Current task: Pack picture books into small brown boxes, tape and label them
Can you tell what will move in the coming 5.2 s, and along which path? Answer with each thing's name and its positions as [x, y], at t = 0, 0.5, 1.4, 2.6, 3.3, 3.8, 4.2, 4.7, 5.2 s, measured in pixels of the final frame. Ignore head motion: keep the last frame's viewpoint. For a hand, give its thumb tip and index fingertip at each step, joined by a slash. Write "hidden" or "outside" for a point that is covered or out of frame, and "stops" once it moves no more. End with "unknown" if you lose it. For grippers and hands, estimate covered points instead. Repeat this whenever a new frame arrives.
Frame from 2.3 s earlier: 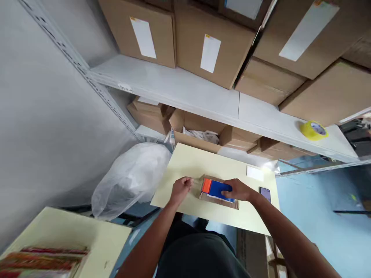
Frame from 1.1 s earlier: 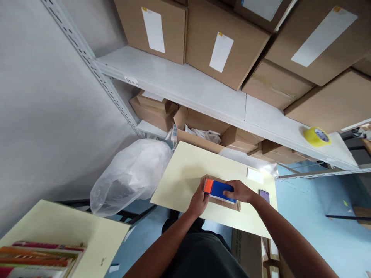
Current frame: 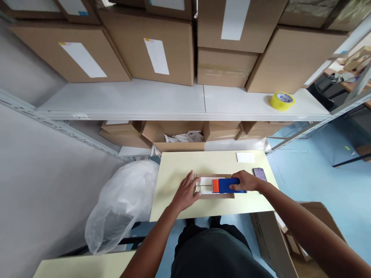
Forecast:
blue and orange tape dispenser: [227, 185] [228, 187] [244, 186] [245, 190] [244, 179] [247, 182] [247, 182] [243, 181] [244, 185]
small brown cardboard box: [213, 187] [215, 186] [210, 187] [211, 185] [210, 187] [208, 187] [207, 187] [200, 175] [194, 181]
left hand: [199, 193]/[200, 179] [209, 200]/[210, 176] [201, 200]/[205, 177] [215, 198]/[226, 185] [217, 199]/[226, 186] [215, 196]/[226, 184] [205, 200]/[209, 181] [192, 170]/[190, 167] [182, 181]/[180, 180]
right hand: [232, 187]/[234, 187] [233, 191]/[233, 188] [246, 189]/[251, 189] [243, 191]/[249, 188] [244, 184]/[241, 185] [220, 196]/[225, 182] [220, 198]/[221, 186] [241, 190]/[240, 183] [244, 195]/[241, 193]

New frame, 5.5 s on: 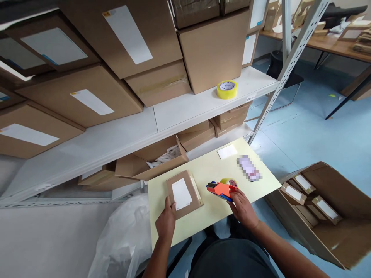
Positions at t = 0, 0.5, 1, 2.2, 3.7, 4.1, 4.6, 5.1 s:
blue and orange tape dispenser: [223, 190] [226, 202] [225, 211] [213, 187] [209, 183] [224, 208] [219, 222] [223, 217]
small brown cardboard box: [184, 194] [185, 191] [185, 191] [184, 195] [183, 200] [183, 200] [183, 202] [184, 197]
left hand: [174, 203]/[167, 198] [212, 199]/[215, 199] [205, 192]/[205, 198] [194, 169]/[193, 172] [188, 169]/[189, 172] [187, 170]/[186, 175] [186, 171]/[186, 176] [202, 214]/[204, 199]
right hand: [229, 200]/[224, 195] [233, 217]/[228, 208] [230, 221]/[234, 220] [214, 184]/[213, 192] [210, 176]/[207, 184] [225, 199]/[220, 207] [220, 214]/[217, 225] [224, 209]/[219, 216]

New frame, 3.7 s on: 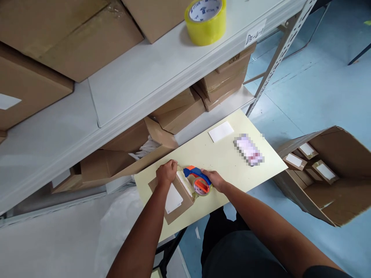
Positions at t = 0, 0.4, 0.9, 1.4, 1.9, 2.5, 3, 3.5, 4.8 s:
blue and orange tape dispenser: [198, 180] [219, 206] [214, 219] [217, 214] [209, 186] [220, 214] [222, 195] [213, 199] [215, 198]
small brown cardboard box: [173, 195] [174, 195] [175, 197] [173, 195] [170, 192] [170, 195] [172, 194] [175, 189] [170, 187]
left hand: [173, 163]/[176, 163] [172, 164]/[173, 167] [171, 165]/[173, 169] [194, 215]/[196, 196] [186, 176]/[183, 176] [179, 175]/[174, 167] [191, 180]/[191, 173] [180, 167]/[180, 166] [184, 168]/[186, 166]
right hand: [200, 169]/[199, 176] [219, 194]/[215, 201] [215, 207]/[213, 217] [219, 203]/[214, 209] [211, 176]/[208, 182] [221, 202]/[219, 210] [225, 187]/[220, 192] [217, 190]/[213, 196] [218, 189]/[212, 193]

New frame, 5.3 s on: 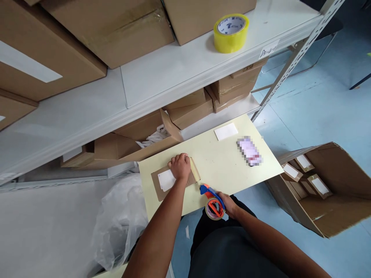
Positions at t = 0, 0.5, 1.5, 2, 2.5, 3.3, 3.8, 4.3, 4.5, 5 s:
blue and orange tape dispenser: [213, 202] [197, 212] [227, 158] [227, 158] [227, 158] [227, 158] [225, 158] [184, 75] [170, 48] [169, 60]
small brown cardboard box: [174, 178] [174, 178] [172, 183] [168, 187] [162, 196] [186, 191] [189, 186] [188, 184] [188, 184] [181, 185]
left hand: [185, 157]/[187, 156] [185, 157]/[186, 156] [162, 171]/[158, 166] [162, 179]/[158, 174] [160, 190]/[157, 183] [174, 201]/[178, 199] [173, 183]/[175, 178] [170, 184]/[172, 178] [170, 183]/[172, 178] [165, 188]/[167, 183]
right hand: [216, 191]/[212, 197] [192, 202]/[197, 203] [205, 184]/[205, 174] unknown

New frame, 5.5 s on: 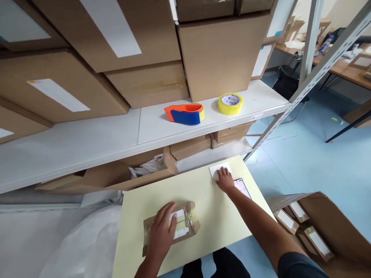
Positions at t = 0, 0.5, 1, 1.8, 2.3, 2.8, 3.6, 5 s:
white adhesive label: hidden hidden hidden hidden [198, 171] [209, 174] [204, 172] [204, 177]
folded strip of white labels: [220, 170] [218, 173] [218, 173] [212, 168] [210, 174] [226, 170] stops
left hand: [174, 214]/[175, 203] [215, 185]/[215, 176] [212, 180]/[212, 183] [210, 167]/[209, 168] [192, 168]/[192, 168] [201, 175]/[200, 174] [195, 169]/[197, 173] [196, 181]/[197, 185]
right hand: [217, 180]/[217, 171] [225, 177]/[221, 171] [221, 185]/[221, 178] [210, 178]/[214, 171] [207, 180]/[207, 172] [224, 176]/[216, 170] [213, 165]/[216, 159] [212, 166]/[214, 160]

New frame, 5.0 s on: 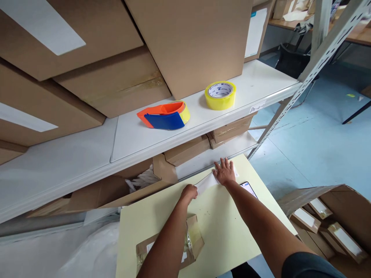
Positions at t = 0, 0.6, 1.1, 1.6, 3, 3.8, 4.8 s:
white adhesive label: [206, 183] [204, 185] [183, 190] [119, 268] hidden hidden [149, 252]
left hand: [197, 189]/[198, 193] [192, 189]/[192, 192] [172, 189]/[170, 196] outside/[105, 273] unknown
right hand: [213, 169]/[215, 162] [213, 169]/[215, 162] [214, 170]/[216, 161] outside unknown

